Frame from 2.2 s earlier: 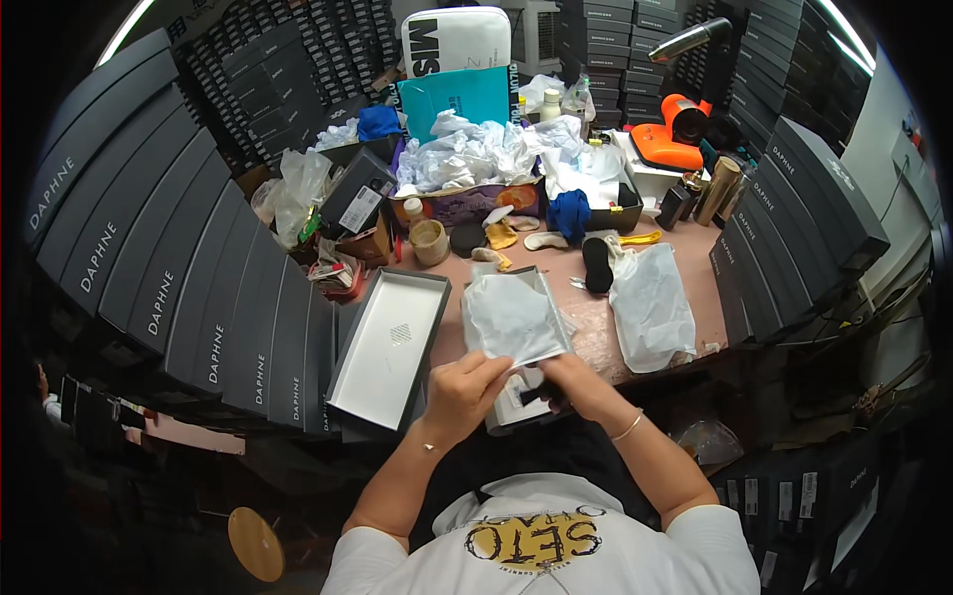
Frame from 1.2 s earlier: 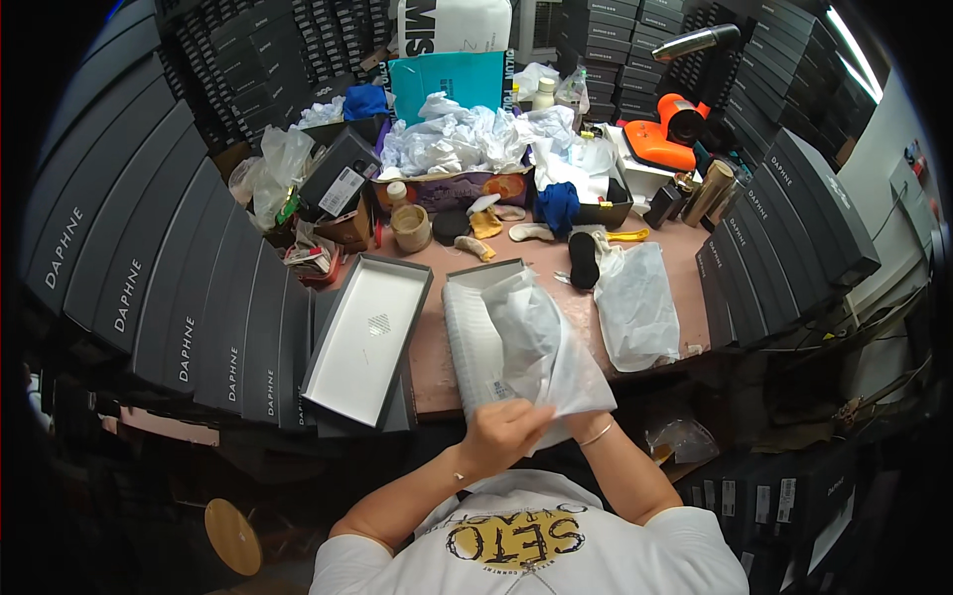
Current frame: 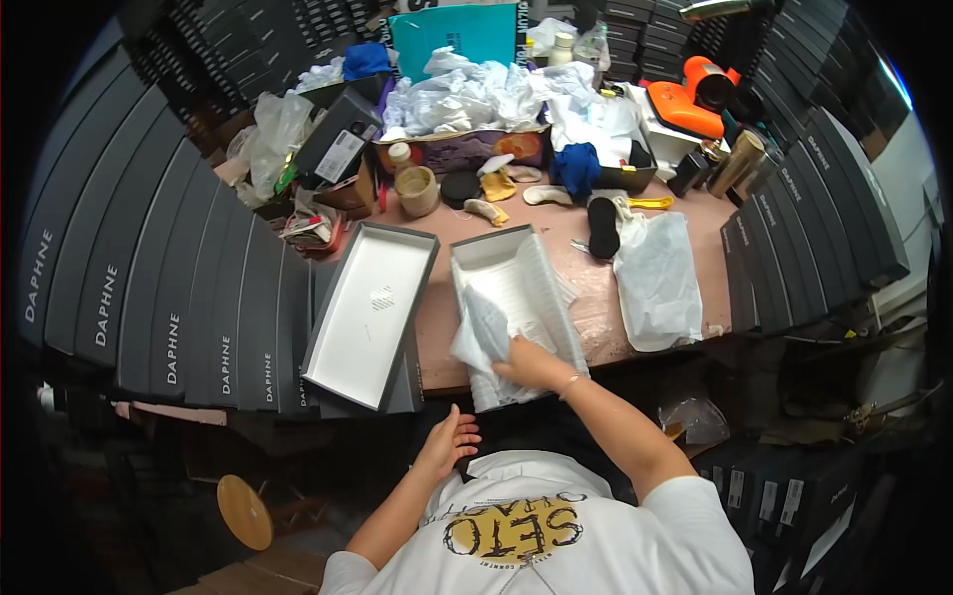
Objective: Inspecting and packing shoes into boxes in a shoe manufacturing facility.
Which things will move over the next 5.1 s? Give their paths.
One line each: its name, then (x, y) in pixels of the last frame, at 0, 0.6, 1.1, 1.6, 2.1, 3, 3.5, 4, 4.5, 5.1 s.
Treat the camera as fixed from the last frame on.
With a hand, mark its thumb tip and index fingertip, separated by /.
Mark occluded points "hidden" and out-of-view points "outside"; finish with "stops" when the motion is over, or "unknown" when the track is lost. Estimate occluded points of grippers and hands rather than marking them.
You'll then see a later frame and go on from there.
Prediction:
white shoe dust bag: (484, 333) (524, 314) hidden hidden hidden hidden hidden hidden hidden hidden
shoe wrapped in white dust bag: (658, 280) (658, 280) (658, 280) (658, 280) (658, 280) (547, 338) (403, 330) (515, 370) (505, 287) (513, 298)
white ribbed foam sheet: (533, 300) (482, 329) (529, 312) (571, 298) (572, 306) (593, 298) stops
left hand: (464, 406)/(478, 417) (504, 395)/(490, 399) (535, 362)/(521, 322) (531, 367)/(515, 334) (579, 338)/(556, 329) (545, 291)/(597, 280) (432, 299)/(449, 258) (454, 378)/(462, 292) (516, 315)/(497, 302) (532, 334)/(499, 296)
right hand: (497, 360)/(507, 342) (525, 356)/(532, 341) (573, 312)/(577, 314) (673, 326)/(710, 275) (676, 260)/(708, 227) (590, 324)/(572, 296) (613, 331)/(594, 307) (625, 411)/(590, 330) (519, 328)/(511, 297) (580, 310)/(582, 290)

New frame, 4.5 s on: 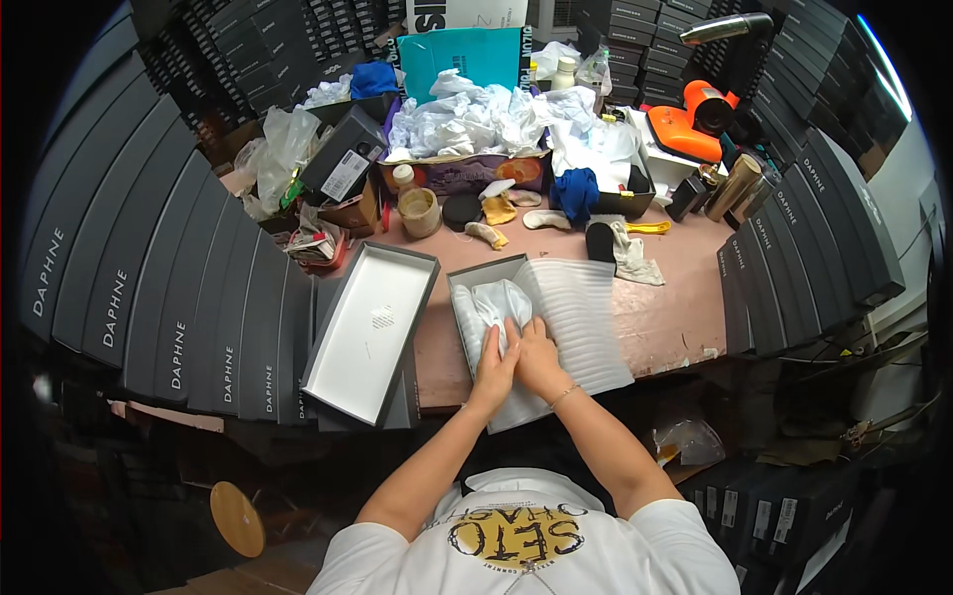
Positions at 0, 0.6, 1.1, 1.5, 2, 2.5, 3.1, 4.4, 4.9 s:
grey shoebox base: (500, 336) (500, 336) (500, 336) (500, 336) (500, 336) (521, 370) (892, 269) hidden hidden
grey shoebox lid with white lettering logo: (371, 332) (371, 332) (371, 332) (371, 332) (530, 295) (517, 351) (844, 140) (872, 176) (872, 176)
white ribbed foam sheet: (578, 324) (593, 318) (497, 343) (508, 309) hidden hidden hidden hidden hidden
left hand: (514, 338)/(495, 324) (528, 356)/(496, 318) (544, 447)/(529, 405) (549, 437)/(545, 405) (459, 409)/(452, 385) (480, 372)/(476, 367) (860, 144)/(837, 154) (340, 396)/(318, 376) (573, 319)/(580, 278)
right hand: (516, 350)/(509, 320) (577, 333)/(579, 313) (472, 332)/(466, 305) (423, 326)/(409, 313) (567, 281)/(564, 280) (543, 348)/(543, 352) (862, 264)/(920, 242) (508, 364)/(518, 305) unknown

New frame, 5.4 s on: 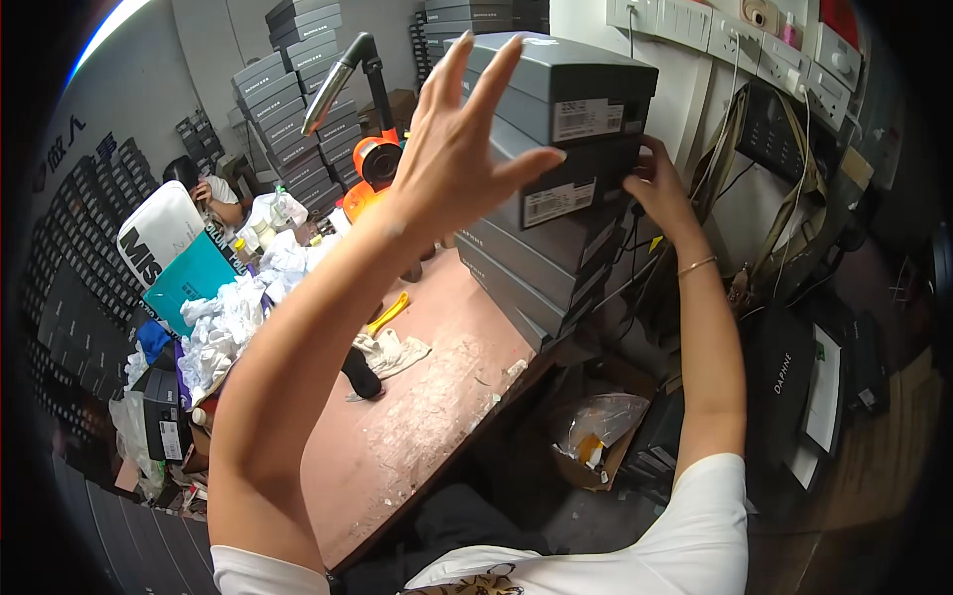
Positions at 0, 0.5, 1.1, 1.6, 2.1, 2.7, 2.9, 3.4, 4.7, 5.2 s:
grey shoebox lid with white lettering logo: (558, 77) (548, 79) (463, 112) (533, 119) stops
closed grey shoebox with white lettering logo: (548, 181) (571, 175) (637, 235) (501, 511) (348, 464) (327, 477) (318, 477) (334, 478) (294, 383) (542, 17)
blue cleaning cloth: (307, 339) (307, 339) (307, 339) (307, 339) (307, 339) (311, 335) (277, 372) (282, 439) hidden hidden
left hand: (542, 162)/(518, 58) (556, 58)/(501, 47) (387, 90)/(420, 99) (520, 168)/(499, 178) (275, 500)/(275, 488) (344, 510)/(309, 502) (330, 508)/(312, 499) (330, 514)/(326, 506) (285, 470)/(268, 419) (542, 39)/(450, 40)
right hand: (620, 175)/(633, 135) (606, 176)/(605, 157) (674, 264)/(682, 216) (592, 488)/(582, 459) (446, 490)/(430, 454) (316, 324)/(316, 306) (307, 368)/(299, 356) (281, 451)/(268, 428) (408, 467)/(416, 404) (686, 53)/(657, 55)

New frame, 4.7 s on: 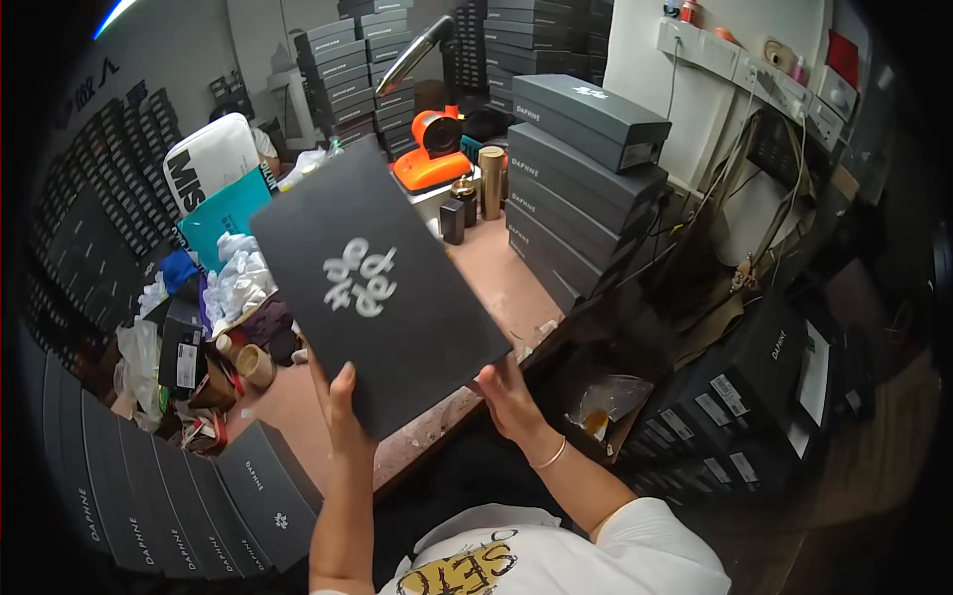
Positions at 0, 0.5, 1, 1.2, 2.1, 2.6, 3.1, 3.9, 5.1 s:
closed grey shoebox with white lettering logo: (380, 286) (627, 41) (628, 94) (635, 96) (589, 87) stops
grey DAPHNE shoebox lid with flower logo: (268, 491) hidden hidden hidden (275, 497) (364, 429) (341, 423) (271, 489) (271, 489)
grey shoebox base: hidden hidden hidden hidden (332, 539) (423, 485) (406, 479) (351, 430) (351, 430)
white ribbed foam sheet: hidden hidden hidden hidden hidden hidden hidden (372, 415) (412, 375)
left hand: (353, 371)/(333, 327) (638, 55)/(557, 39) (641, 94)/(594, 97) (661, 113)/(617, 104) (304, 543)/(279, 539) (336, 465)/(351, 459) (326, 476)/(347, 469) (366, 509)/(353, 492) (410, 462)/(397, 442)
right hand: (486, 369)/(485, 324) (721, 81)/(698, 79) (694, 121)/(677, 119) (703, 127)/(689, 126) (325, 501)/(332, 482) (428, 409)/(426, 424) (419, 396)/(413, 416) (420, 417)/(403, 408) (481, 344)/(480, 342)

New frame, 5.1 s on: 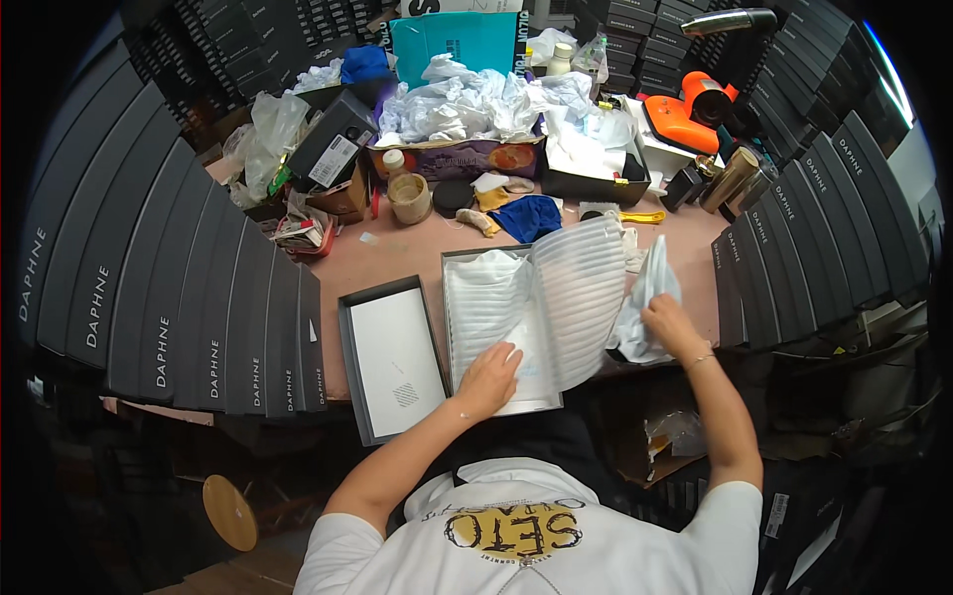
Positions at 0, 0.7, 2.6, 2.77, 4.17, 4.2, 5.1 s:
white ribbed foam sheet: (569, 305) (569, 291) (564, 299) (572, 283) (504, 406) stops
white shoe dust bag: (649, 305) (634, 307) (634, 307) (634, 307) (520, 316) (495, 336) (399, 329)
left hand: (511, 385)/(513, 360) (507, 370)/(513, 356) (453, 349)/(434, 326) (445, 345)/(436, 330) (448, 333)/(474, 301) (430, 327)/(464, 298) (295, 301)/(306, 299)
right hand: (645, 317)/(645, 314) (505, 319)/(492, 293) (487, 387)/(491, 347) (528, 339)/(547, 308) (586, 400)/(594, 355) (564, 417)/(567, 368) (613, 349)/(564, 344)

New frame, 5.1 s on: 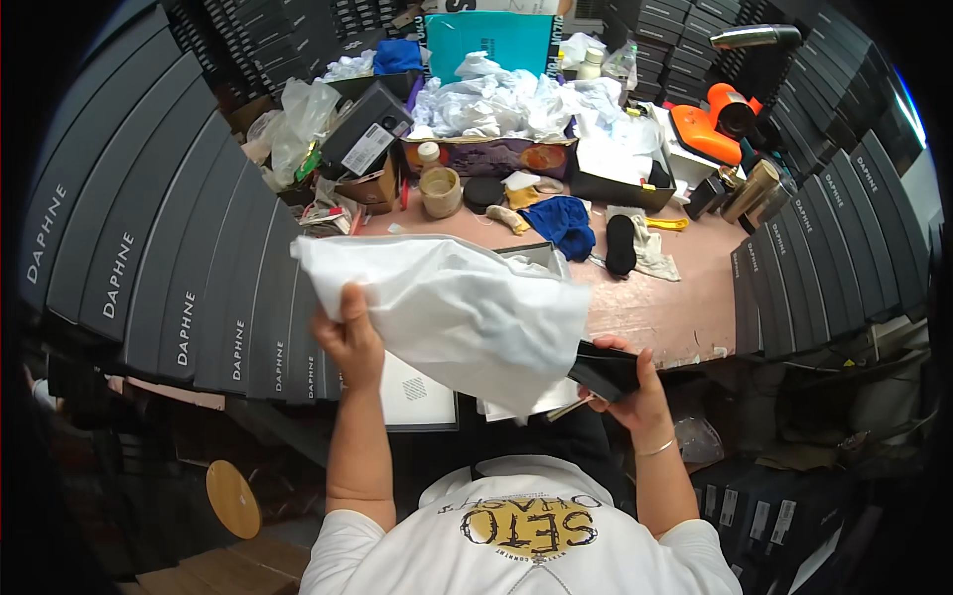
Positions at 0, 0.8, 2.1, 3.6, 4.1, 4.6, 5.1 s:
white shoe dust bag: (447, 312) (400, 319) stops
black pointed leather shoe: (596, 367) (478, 393) (493, 394) (490, 411) (488, 417) (495, 416) (508, 440)
white shoe toe insert: hidden (469, 366) hidden (553, 310) stops
left hand: (343, 274)/(352, 273) (434, 358)/(489, 358) (449, 359)/(496, 358) (464, 331)/(467, 314) (477, 432)/(476, 373) (459, 402)/(472, 366) (455, 347)/(480, 351)
right hand: (652, 350)/(604, 343) (503, 397)/(497, 370) (484, 375)/(482, 365) (490, 415)/(481, 414) (578, 393)/(492, 333) (497, 460)/(473, 379) (478, 409)/(475, 377)

